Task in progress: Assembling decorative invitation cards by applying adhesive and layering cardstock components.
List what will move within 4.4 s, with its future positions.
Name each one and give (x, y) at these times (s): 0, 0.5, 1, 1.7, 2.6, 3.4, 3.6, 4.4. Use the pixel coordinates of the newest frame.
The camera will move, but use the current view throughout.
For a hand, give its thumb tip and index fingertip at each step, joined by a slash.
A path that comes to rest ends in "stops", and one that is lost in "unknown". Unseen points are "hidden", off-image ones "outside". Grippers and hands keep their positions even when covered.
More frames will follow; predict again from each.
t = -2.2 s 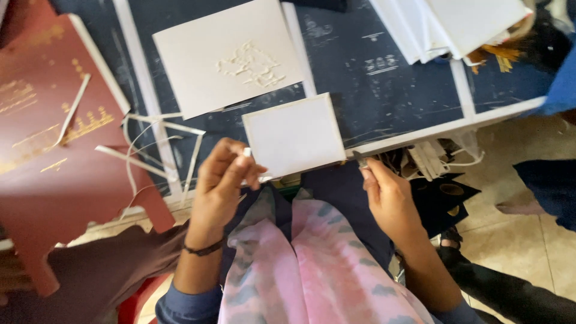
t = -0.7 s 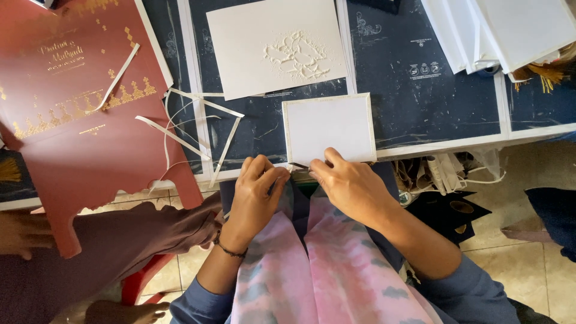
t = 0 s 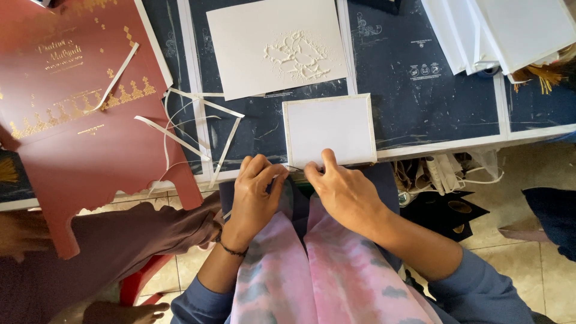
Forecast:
pink craft knife: (301, 168) (301, 168) (419, 97) (429, 107) stops
white tape backing strip: (283, 168) (175, 143) (116, 127) (118, 135) stops
left hand: (283, 172)/(285, 175) (181, 141)/(181, 144) (161, 141)/(130, 115) (297, 172)/(292, 150) (300, 171)/(295, 152) (297, 170)/(298, 167) (294, 171)/(283, 157) (303, 174)/(286, 164)
right hand: (323, 177)/(317, 173) (312, 177)/(316, 176) (413, 101)/(425, 86) (295, 94)/(310, 69) (309, 192)/(300, 169) (405, 162)/(414, 139) (387, 163)/(399, 135) (383, 173)/(393, 148)

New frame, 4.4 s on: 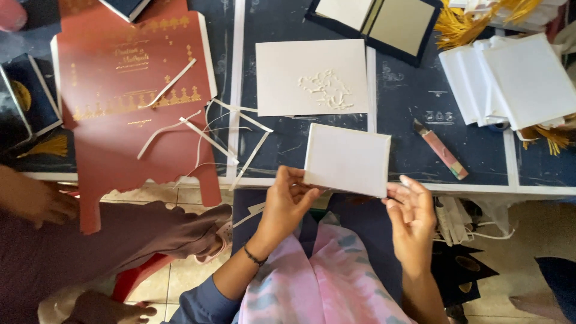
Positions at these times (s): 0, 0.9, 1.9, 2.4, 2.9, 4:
white tape backing strip: (162, 131) (166, 122) (274, 166) (343, 194) (344, 199) (361, 207)
left hand: (317, 190)/(303, 179) (160, 135)/(156, 137) (328, 185)/(329, 194) (324, 190)/(327, 195) (329, 194)/(331, 200) (326, 209)/(321, 201)
right hand: (392, 201)/(403, 179) (463, 210)/(458, 198) (475, 204)/(470, 211) (462, 198)/(465, 179) (363, 202)/(366, 185) (373, 211)/(368, 198)

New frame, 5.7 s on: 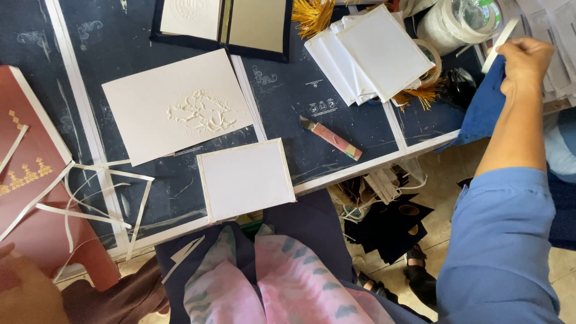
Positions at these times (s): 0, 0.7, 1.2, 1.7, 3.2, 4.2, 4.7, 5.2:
thicker white tape roll: (500, 45) (512, 25) (276, 179) (260, 195) (400, 129) stops
thin white tape roll: hidden (520, 23) (265, 187) (251, 200) (253, 237) (249, 257) (248, 260) (240, 257)
right hand: (495, 48)/(499, 45) (504, 45)/(523, 35) (290, 215)/(283, 208) (267, 229)/(268, 217) (282, 229)/(267, 227) (263, 257)/(269, 261) (255, 264)/(269, 267) (261, 257)/(253, 259)

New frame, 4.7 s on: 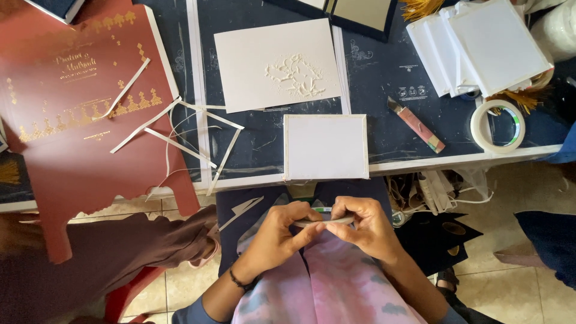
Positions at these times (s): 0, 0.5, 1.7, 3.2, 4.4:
thin white tape roll: (323, 218) (320, 212) (352, 211) (350, 199) (334, 201)
left hand: (322, 225)/(319, 229) (320, 224)/(319, 223) (326, 212)/(332, 213) (268, 183)/(271, 179) (273, 184)/(288, 180)
right hand: (327, 224)/(340, 230) (338, 217)/(327, 218) (393, 197)/(337, 170) (313, 177)/(316, 190) (301, 171)/(314, 182)

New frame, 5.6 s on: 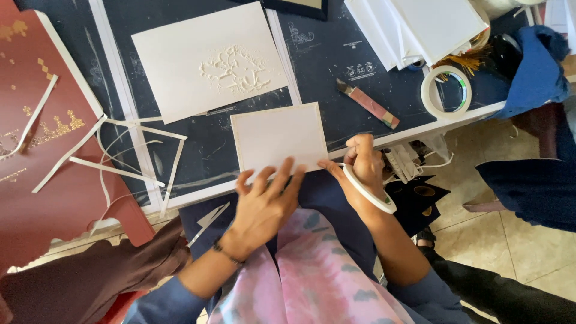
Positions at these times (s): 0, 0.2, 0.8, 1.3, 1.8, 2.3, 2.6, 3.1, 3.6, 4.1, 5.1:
small white card with taped edges: (280, 141) (280, 141) (280, 141) (280, 141) (282, 143) (273, 149) (253, 154) (264, 160) (271, 139) (265, 137) (265, 137)
pink craft knife: (368, 104) (368, 104) (368, 104) (368, 104) (368, 104) (368, 104) (368, 104) (357, 98) (348, 162) (251, 188) (251, 189)
thin white tape roll: (369, 187) (368, 188) (378, 208) (411, 192) (557, 35) outside (495, 2) stops
left hand: (290, 189)/(301, 174) (316, 170)/(318, 169) (322, 168)/(316, 169) (334, 190)/(328, 185) (285, 167)/(309, 175) (269, 175)/(281, 189) (248, 185)/(231, 181) (239, 142)/(251, 128) (242, 124)/(248, 111) (230, 198)/(234, 186) (220, 196)/(229, 186)
right hand: (323, 160)/(350, 152) (325, 160)/(337, 160) (348, 174)/(355, 191) (391, 189)/(381, 191) (498, 59)/(512, 57) outside (444, 69)/(436, 68) (361, 112)/(366, 95) (345, 165)/(339, 150) (264, 197)/(249, 180) (266, 200)/(243, 178)

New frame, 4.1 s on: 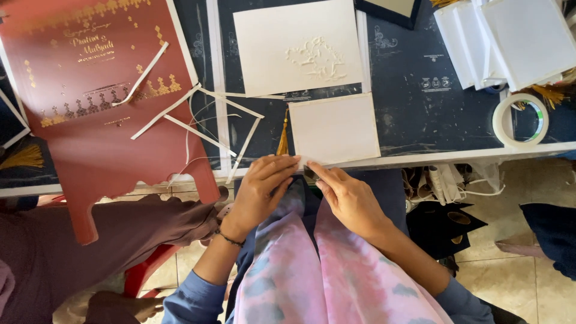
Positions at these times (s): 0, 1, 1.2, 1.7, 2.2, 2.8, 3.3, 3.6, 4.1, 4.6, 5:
pink craft knife: (311, 174) (311, 174) (311, 175) (311, 175) (312, 173) (311, 173) (315, 172) (317, 170) (327, 169) (349, 160) (328, 172)
left hand: (294, 178)/(301, 168) (286, 174)/(296, 167) (287, 175)/(296, 167) (288, 175)/(297, 167) (285, 178)/(301, 168) (285, 177)/(301, 169) (289, 178)/(302, 170) (290, 178)/(302, 171) (294, 179)/(303, 171) (313, 163)/(314, 161) (315, 159)/(313, 161)
right hand: (321, 184)/(310, 166) (322, 187)/(306, 163) (322, 187)/(305, 163) (324, 185)/(306, 163) (317, 178)/(298, 159) (317, 178)/(299, 160) (323, 178)/(309, 161) (320, 179)/(313, 156) (332, 184)/(327, 159) (343, 178)/(345, 157) (334, 184)/(327, 160)

